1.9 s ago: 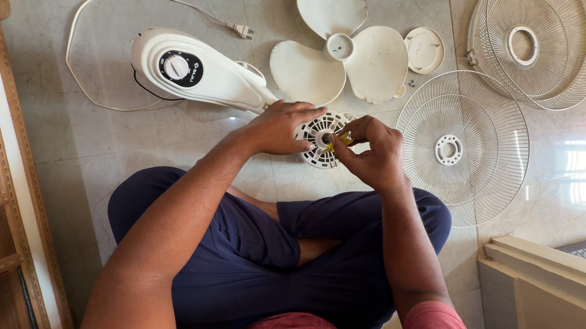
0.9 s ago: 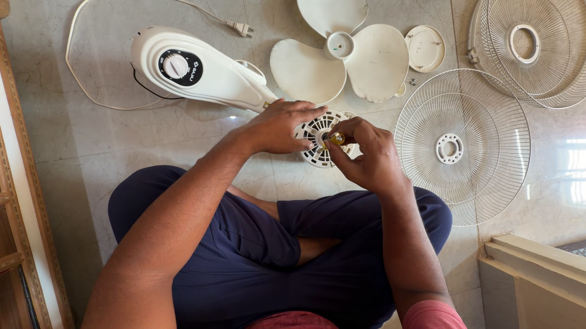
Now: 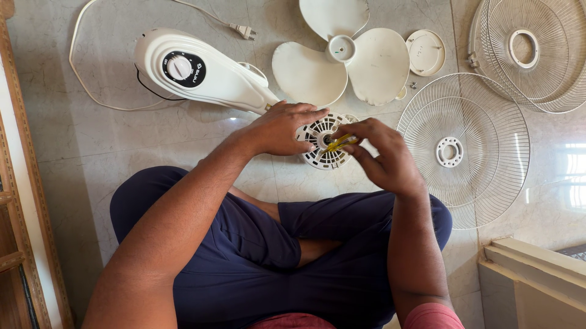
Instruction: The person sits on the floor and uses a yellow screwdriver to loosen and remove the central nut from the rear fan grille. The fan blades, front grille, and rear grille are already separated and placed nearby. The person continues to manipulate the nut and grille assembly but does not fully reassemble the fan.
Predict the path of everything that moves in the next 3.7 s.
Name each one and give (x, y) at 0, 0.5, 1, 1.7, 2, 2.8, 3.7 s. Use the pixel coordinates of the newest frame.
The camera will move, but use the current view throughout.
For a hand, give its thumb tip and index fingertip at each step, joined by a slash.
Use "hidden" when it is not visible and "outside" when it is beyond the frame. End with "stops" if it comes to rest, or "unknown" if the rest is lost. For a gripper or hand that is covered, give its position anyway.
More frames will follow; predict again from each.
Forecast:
yellow screwdriver: (339, 143) (340, 134) (332, 128) (331, 128) (331, 128) (330, 127) (342, 124)
right hand: (344, 147)/(343, 129) (336, 134)/(359, 126) (334, 128)/(345, 115) (332, 129)/(341, 113) (331, 130)/(340, 115) (334, 128)/(336, 115) (350, 126)/(352, 108)

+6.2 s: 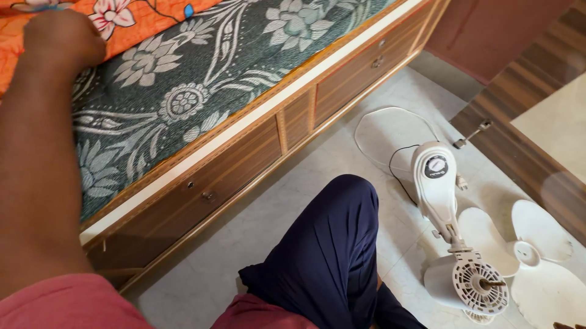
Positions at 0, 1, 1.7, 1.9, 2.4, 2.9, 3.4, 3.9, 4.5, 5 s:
yellow screwdriver: hidden hidden (578, 308) (583, 309) (581, 308) (578, 307) (569, 284) (554, 268) (534, 261) (544, 256)
left hand: (100, 38)/(88, 36) (175, 124)/(163, 117) (302, 225)/(289, 209) (296, 229)/(283, 219) (306, 237)/(290, 227) (296, 230)/(281, 218) (434, 272)/(432, 263) (477, 265)/(509, 236) (474, 263)/(506, 233) (476, 266)/(504, 234)

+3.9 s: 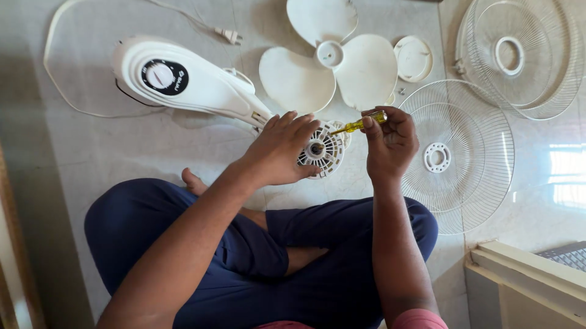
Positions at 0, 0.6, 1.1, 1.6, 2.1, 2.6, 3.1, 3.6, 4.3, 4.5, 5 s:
yellow screwdriver: (359, 124) (344, 132) (342, 129) (338, 127) (358, 138) (346, 143) (343, 145) (343, 149) (338, 158) (334, 159) (331, 160)
left hand: (313, 173)/(315, 122) (312, 171)/(313, 119) (315, 171)/(314, 119) (315, 171)/(315, 119) (315, 172)/(315, 120) (315, 173)/(314, 121) (316, 174)/(314, 120) (316, 175)/(314, 121) (307, 163)/(305, 123) stops
right hand: (367, 119)/(380, 111) (340, 128)/(366, 124) (334, 127)/(351, 108) (345, 126)/(350, 102) (351, 131)/(375, 125) (335, 138)/(361, 131) (333, 144)/(352, 132) (346, 146)/(343, 126) (334, 158)/(350, 147) (328, 159)/(345, 149) (324, 162)/(339, 152)

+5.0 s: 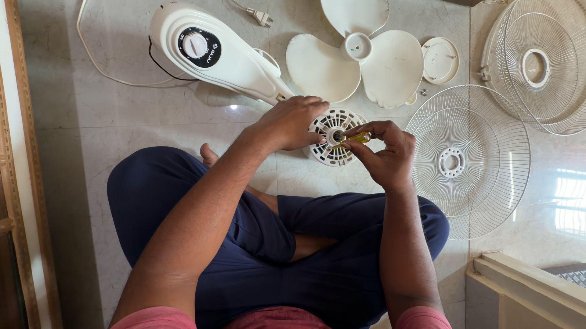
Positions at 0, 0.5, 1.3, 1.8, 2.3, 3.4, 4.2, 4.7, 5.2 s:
yellow screwdriver: (352, 140) (350, 139) (358, 130) (352, 119) (348, 120) (342, 121) (339, 125) (343, 131) (357, 122)
right hand: (344, 141)/(361, 133) (348, 144)/(356, 114) (366, 132)/(378, 117) (362, 117)/(372, 100) (357, 119)/(363, 100) (344, 121)/(355, 109) (347, 130)/(348, 112) (354, 139)/(343, 126) (362, 123)/(375, 102)

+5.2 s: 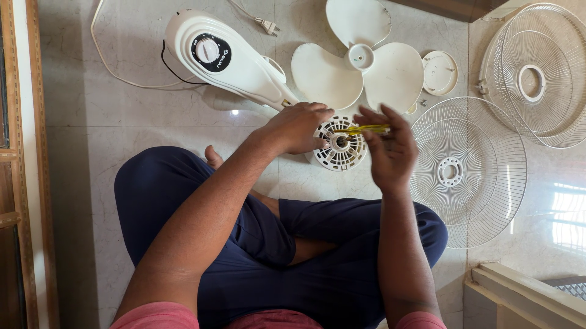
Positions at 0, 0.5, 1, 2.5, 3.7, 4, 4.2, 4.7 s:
yellow screwdriver: (362, 129) (381, 128) (377, 126) (383, 138) (375, 143) (383, 142) (366, 145) (358, 147)
right hand: (366, 130)/(379, 110) (384, 118)/(397, 112) (376, 119)/(389, 114) (381, 131)/(394, 116) (381, 142)/(378, 115) (388, 136)/(390, 115) (365, 142)/(371, 125) (347, 151)/(356, 138)

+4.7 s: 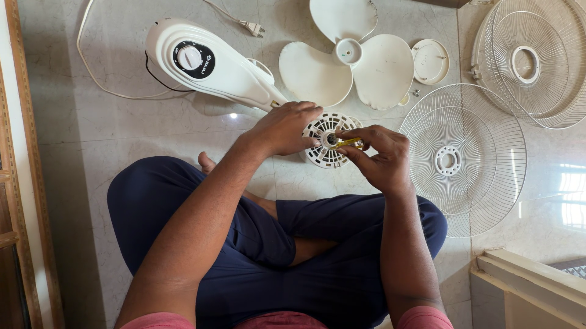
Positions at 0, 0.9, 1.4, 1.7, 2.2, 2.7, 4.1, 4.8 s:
yellow screwdriver: (347, 143) (340, 144) (340, 144) (339, 145) (339, 142) (337, 143) (346, 122) (341, 125)
right hand: (336, 148)/(344, 134) (333, 151)/(338, 135) (332, 150)/(337, 135) (335, 148)/(337, 130) (340, 141)/(347, 123) (337, 145)/(342, 133) (351, 117)/(368, 110) (342, 122)/(351, 104)

